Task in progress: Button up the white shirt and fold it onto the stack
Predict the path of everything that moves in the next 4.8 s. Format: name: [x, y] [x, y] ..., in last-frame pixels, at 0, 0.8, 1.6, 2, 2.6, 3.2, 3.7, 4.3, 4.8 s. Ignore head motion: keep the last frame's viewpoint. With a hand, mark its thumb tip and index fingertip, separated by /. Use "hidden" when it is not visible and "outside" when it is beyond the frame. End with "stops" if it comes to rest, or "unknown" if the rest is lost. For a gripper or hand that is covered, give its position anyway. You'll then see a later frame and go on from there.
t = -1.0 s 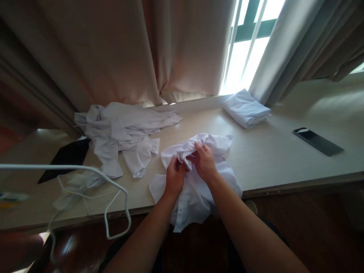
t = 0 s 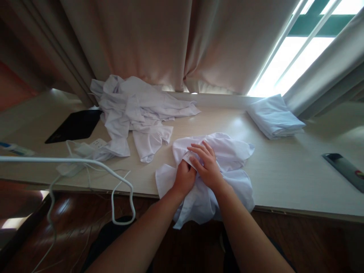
left hand: [197, 160]/[199, 154] [194, 163]/[197, 156] [189, 156]/[191, 158] [198, 159]/[197, 159] [198, 160]/[195, 158] [199, 163]/[192, 158] [201, 163]/[194, 158] [200, 165]/[194, 164] [200, 164]/[192, 165]
right hand: [192, 159]/[188, 149] [191, 163]/[187, 158] [204, 157]/[202, 157] [202, 159]/[200, 160] [202, 160]/[200, 160] [203, 161]/[197, 158] [203, 162]/[200, 161] stops

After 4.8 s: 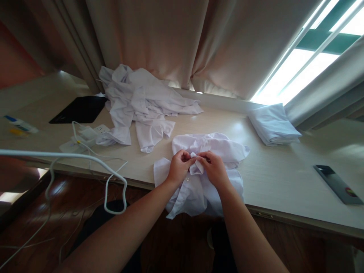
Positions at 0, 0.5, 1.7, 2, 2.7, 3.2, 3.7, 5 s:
white button-up shirt: [201, 174] [199, 174] [192, 171] [196, 172] [201, 171] stops
left hand: [198, 158]/[190, 159] [193, 158]/[192, 157] [178, 157]/[178, 159] [185, 160]/[181, 162] [194, 154]/[195, 155] [192, 158]/[194, 158] [192, 161]/[194, 158] [192, 161]/[192, 161]
right hand: [199, 158]/[196, 157] [196, 158]/[196, 157] [178, 157]/[177, 156] [183, 161]/[182, 161] [198, 157]/[201, 154] [194, 160]/[197, 159] [192, 162]/[194, 154] [195, 164]/[195, 162]

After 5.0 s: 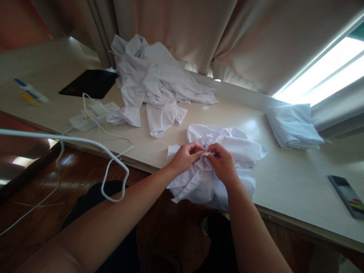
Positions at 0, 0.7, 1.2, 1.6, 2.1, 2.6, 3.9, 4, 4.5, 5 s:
white button-up shirt: [213, 165] [213, 164] [209, 165] [206, 164] [205, 164] [210, 165] stops
left hand: [206, 152]/[205, 152] [205, 151]/[204, 152] [199, 152]/[197, 152] [194, 158]/[194, 159] [198, 152]/[193, 154] [205, 148]/[201, 151] [208, 148]/[208, 149] [207, 148]/[207, 149] [204, 151]/[203, 150] [202, 152]/[203, 152]
right hand: [208, 155]/[208, 153] [207, 154]/[207, 152] [199, 155]/[200, 154] [194, 158]/[197, 157] [197, 153]/[200, 151] [205, 151]/[205, 149] [209, 151]/[211, 152] [209, 150]/[211, 151] [205, 152]/[207, 151] [205, 152]/[204, 152]

